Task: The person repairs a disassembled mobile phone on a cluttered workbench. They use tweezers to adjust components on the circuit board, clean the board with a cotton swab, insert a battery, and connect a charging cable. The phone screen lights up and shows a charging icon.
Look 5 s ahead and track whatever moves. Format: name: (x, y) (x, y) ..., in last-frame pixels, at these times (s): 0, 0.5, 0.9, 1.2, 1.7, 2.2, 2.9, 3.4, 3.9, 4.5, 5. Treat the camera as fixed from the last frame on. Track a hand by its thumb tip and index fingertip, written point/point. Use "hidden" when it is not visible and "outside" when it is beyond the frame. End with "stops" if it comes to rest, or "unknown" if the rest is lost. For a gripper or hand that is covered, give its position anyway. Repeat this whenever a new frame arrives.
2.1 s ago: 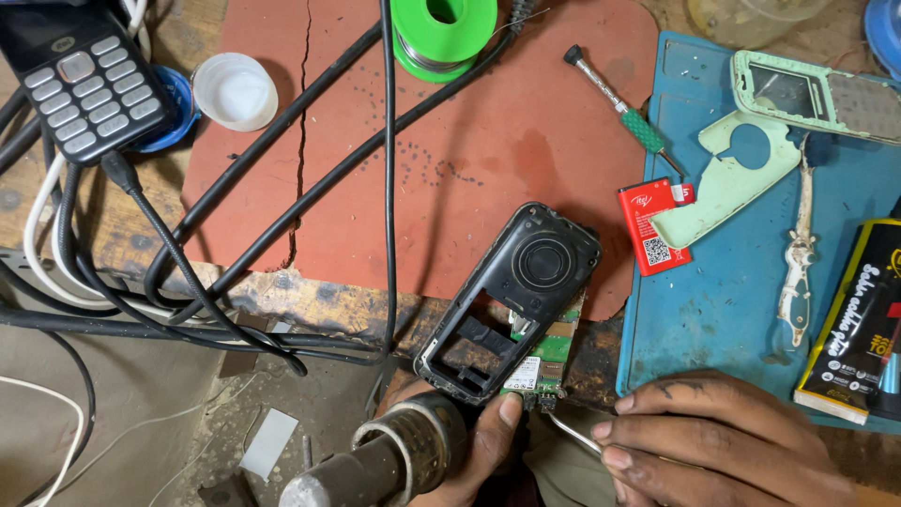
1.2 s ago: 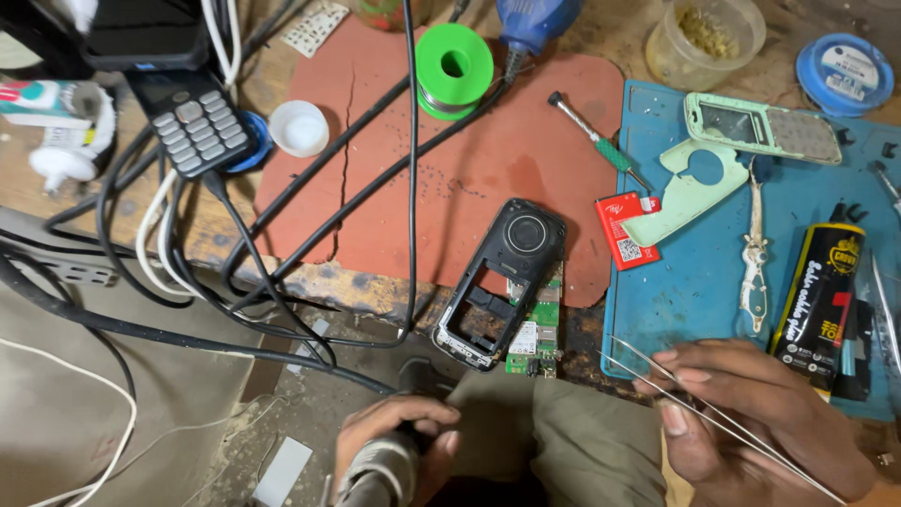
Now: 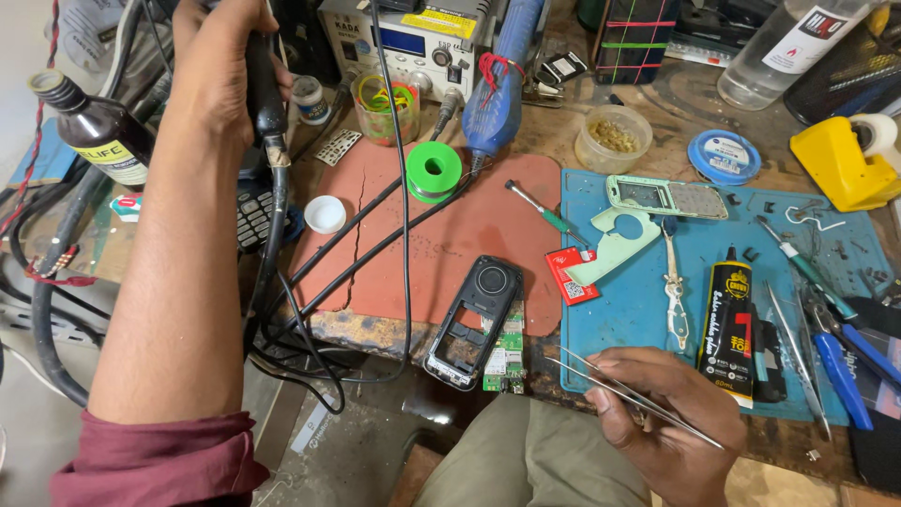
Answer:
hot air gun: (262, 70) (278, 70) (124, 288) (364, 453) hidden hidden hidden hidden hidden hidden hidden
curved metal tweezers: (641, 399) (646, 399) (652, 403) (649, 407) (649, 406) (649, 406) (659, 406) (648, 400) (639, 400) stops
black keypad phone: (256, 211) (256, 211) (256, 211) (256, 211) (256, 211) (256, 211) (256, 211) (256, 211) (158, 161) (197, 233) (321, 252)
left hand: outside outside (198, 353)/(177, 294) (364, 481)/(358, 449) (336, 424)/(328, 419) (313, 388)/(308, 387) (369, 426)/(366, 426) (259, 234)/(190, 207) (280, 203)/(185, 166) (247, 252)/(221, 225) (353, 286)/(310, 220)
right hand: (602, 390)/(613, 362) (607, 388)/(616, 361) (612, 391)/(622, 363) (608, 390)/(620, 364) (606, 386)/(619, 362) (616, 394)/(629, 367) (621, 402)/(628, 360) (606, 380)/(622, 357) (602, 383)/(617, 361) stops

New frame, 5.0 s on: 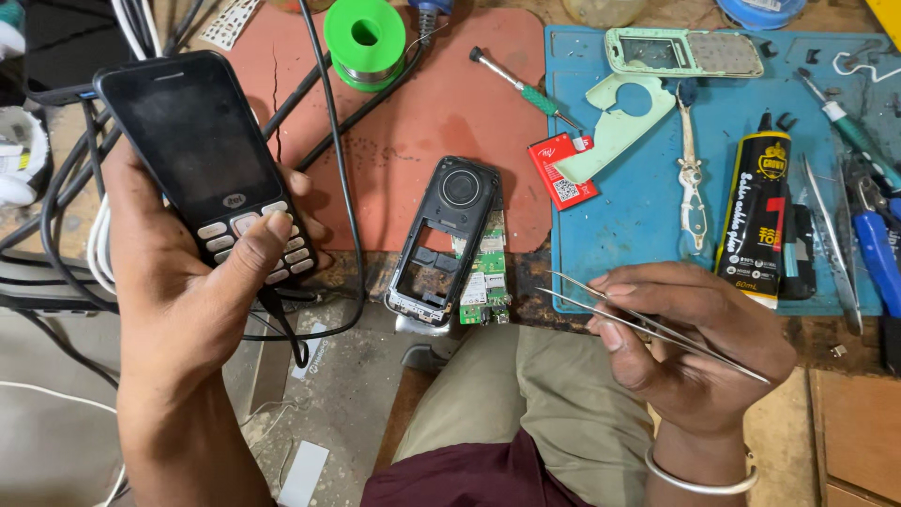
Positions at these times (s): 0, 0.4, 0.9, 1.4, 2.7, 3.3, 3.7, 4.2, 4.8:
curved metal tweezers: (659, 331) (659, 331) (658, 331) (658, 331) (658, 327) (658, 300) (618, 247) stops
black keypad phone: (211, 172) (211, 178) (217, 182) (183, 183) (32, 66) (49, 49) stops
black phone housing: (443, 241) (443, 241) (443, 241) (443, 241) (443, 241) (443, 241) (447, 229) (443, 233) (496, 328)
green phone circuit board: (486, 277) (486, 277) (486, 277) (486, 277) (486, 277) (486, 277) (486, 277) (487, 270) (541, 412)
left hand: (276, 215)/(189, 125) (253, 230)/(193, 132) (259, 266)/(213, 120) (277, 247)/(179, 133) (100, 117)/(51, 71) (261, 251)/(217, 191) (425, 327)/(446, 283) (450, 319)/(466, 295) (513, 441)/(502, 445)
right hand: (608, 312)/(627, 285) (609, 311)/(629, 286) (607, 312)/(627, 285) (606, 311)/(628, 283) (610, 311)/(627, 280) (614, 278)/(626, 253) (571, 267)/(604, 209) (508, 325)/(497, 277) (538, 382)/(548, 388)

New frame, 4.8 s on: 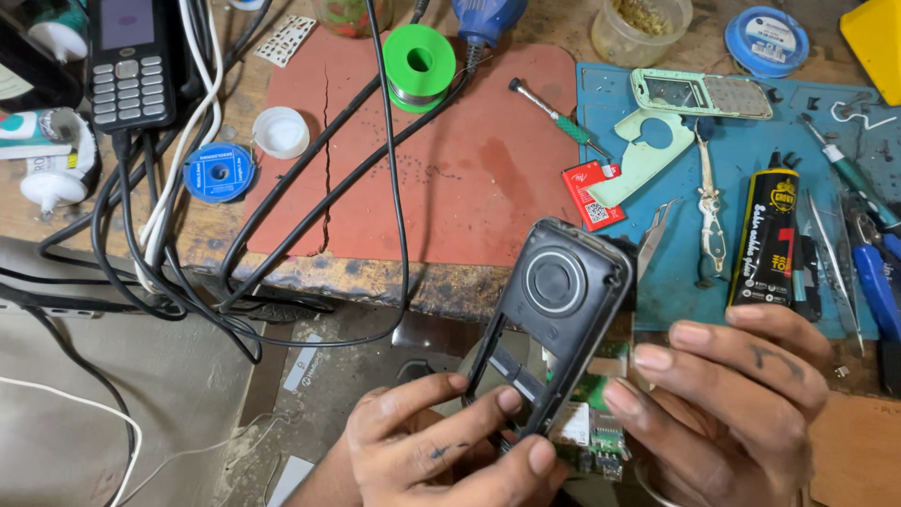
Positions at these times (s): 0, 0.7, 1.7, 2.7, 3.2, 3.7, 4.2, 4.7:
black phone housing: (542, 338) (531, 378) (534, 378) (570, 437) (570, 403) (561, 390) (568, 394) (570, 393)
green phone circuit board: (591, 415) (567, 456) (552, 401) (532, 400) (541, 368) (543, 351) (548, 356) (549, 355)
white toothbrush: (708, 203) (708, 203) (708, 203) (708, 203) (781, 208) (641, 368) (642, 360) (636, 363)
left hand: (556, 445)/(551, 447) (502, 465)/(509, 466) (573, 448)/(525, 383) (486, 378)/(576, 374) (507, 346)/(579, 347) (510, 337)/(575, 351) (515, 338)/(578, 364) (515, 342)/(576, 369)
right hand: (584, 389)/(599, 393) (595, 445)/(608, 432) (583, 464)/(618, 437) (705, 234)/(741, 206) (823, 294)/(804, 257) (681, 393)/(678, 369) (652, 374)/(649, 344) (650, 379)/(650, 345)

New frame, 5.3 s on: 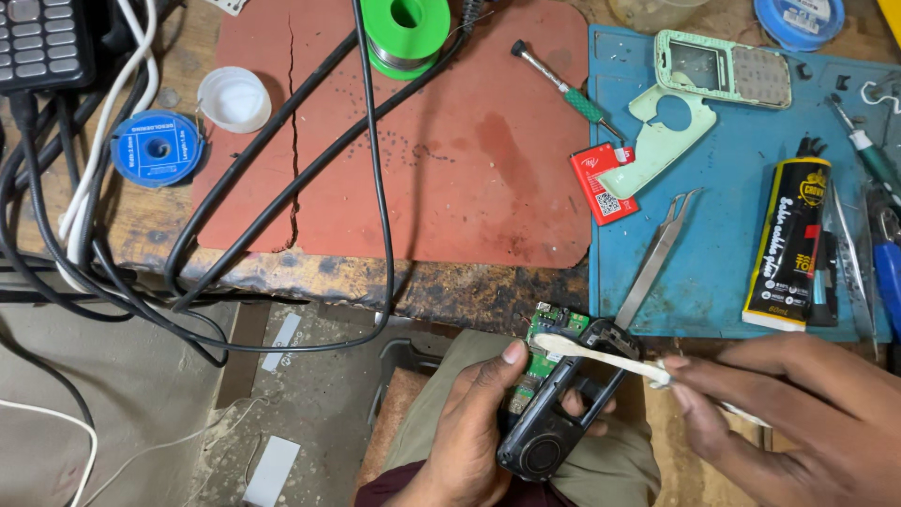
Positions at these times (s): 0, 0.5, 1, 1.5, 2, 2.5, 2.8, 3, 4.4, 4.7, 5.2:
black phone housing: (569, 401) (567, 402) (564, 401) (568, 400) (570, 405) (570, 404) (574, 402) (574, 402) (606, 392) (601, 399) (588, 436)
green phone circuit board: (546, 358) (543, 357) (544, 357) (547, 356) (549, 355) (552, 355) (554, 354) (554, 353) (632, 440) (629, 448) (594, 465)
white toothbrush: (652, 370) (619, 362) (617, 361) (668, 371) (672, 318) (657, 322) (676, 297) (651, 298) (844, 221) stops
left hand: (510, 344)/(573, 378) (509, 344)/(574, 382) (510, 346)/(574, 377) (511, 343)/(576, 384) (512, 345)/(574, 391) (512, 344)/(576, 393) (514, 341)/(578, 390) (512, 342)/(577, 392) (627, 477)/(599, 406) (627, 475)/(605, 423) (618, 481)/(563, 448)
right hand: (673, 391)/(674, 364) (659, 381)/(664, 351) (660, 390)/(662, 357) (681, 386)/(682, 356) (705, 330)/(699, 303) (694, 325)/(690, 293) (704, 307)/(711, 282) (665, 304)/(669, 273) (754, 476)/(725, 433) (694, 476)/(712, 442) (622, 491)/(650, 429)

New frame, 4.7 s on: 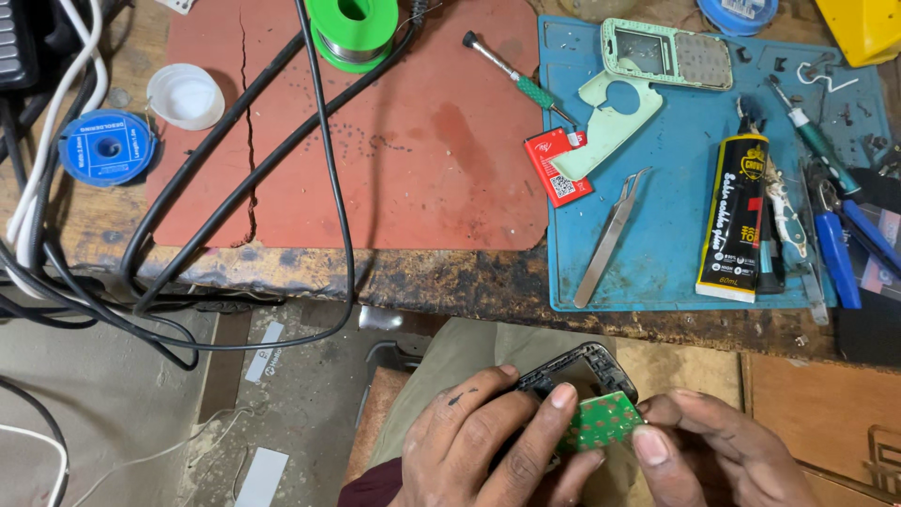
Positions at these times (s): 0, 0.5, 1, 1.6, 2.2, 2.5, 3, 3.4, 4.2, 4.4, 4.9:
black phone housing: (570, 377) (559, 414) (551, 407) (528, 420) (536, 422) (529, 441) (545, 423) (541, 439) (562, 458) (572, 456) (582, 462)
green phone circuit board: (598, 422) (566, 441) (551, 420) (528, 429) (531, 431) (519, 453) (531, 418) (531, 434) (518, 400) (511, 397) (524, 400)
left hand: (592, 446)/(566, 394) (583, 451)/(527, 421) (521, 431)/(528, 384) (491, 435)/(512, 397) (499, 444)/(506, 400) (487, 441)/(503, 402) (517, 448)/(520, 373) (507, 469)/(537, 401) (485, 392)/(530, 332) (479, 394)/(526, 322) (487, 404)/(543, 343)
right hand: (665, 448)/(681, 413) (598, 468)/(622, 406) (575, 425)/(592, 370) (564, 443)/(583, 375) (557, 447)/(576, 390) (550, 464)/(565, 400) (550, 481)/(572, 413) (566, 501)/(566, 429) (612, 406)/(634, 367) (641, 405)/(665, 359) (645, 420)/(669, 358)

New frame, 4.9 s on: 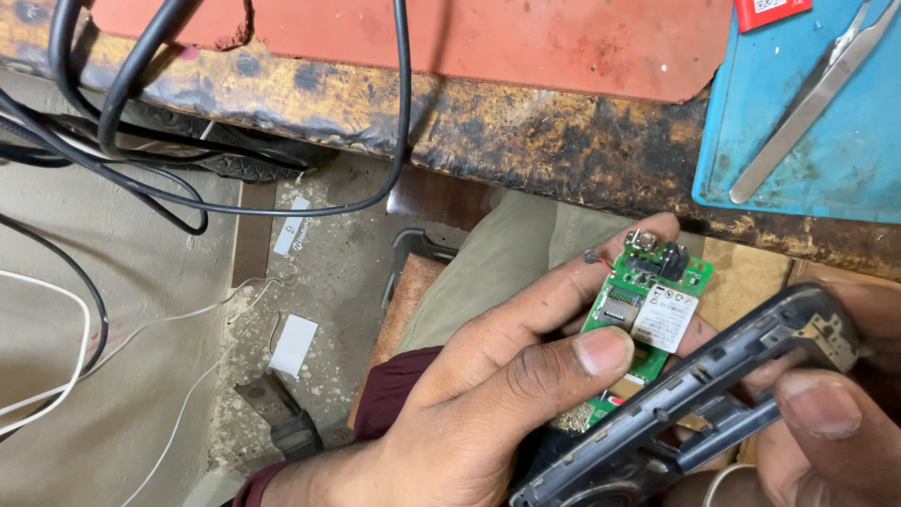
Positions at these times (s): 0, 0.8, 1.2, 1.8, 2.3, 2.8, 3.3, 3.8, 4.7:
black phone housing: (690, 401) (660, 374) (622, 301) (624, 328) (590, 281) (598, 280) (597, 311) (587, 341) (588, 334)
green phone circuit board: (641, 321) (625, 292) (630, 301) (608, 346) (592, 303) (600, 297) (593, 315) (585, 333) (586, 323)
left hand: (601, 324)/(666, 248) (604, 347)/(627, 242) (623, 342)/(608, 248) (563, 333)/(589, 259) (546, 318)/(566, 259) (551, 317)/(570, 266) (570, 331)/(568, 269) (561, 335)/(565, 288) (559, 347)/(555, 283)
right hand: (785, 361)/(819, 285) (754, 397)/(803, 300) (654, 380)/(688, 274) (638, 373)/(682, 281) (576, 353)/(653, 295) (572, 340)/(639, 286) (606, 344)/(633, 285) (610, 355)/(621, 293) (639, 346)/(685, 290)

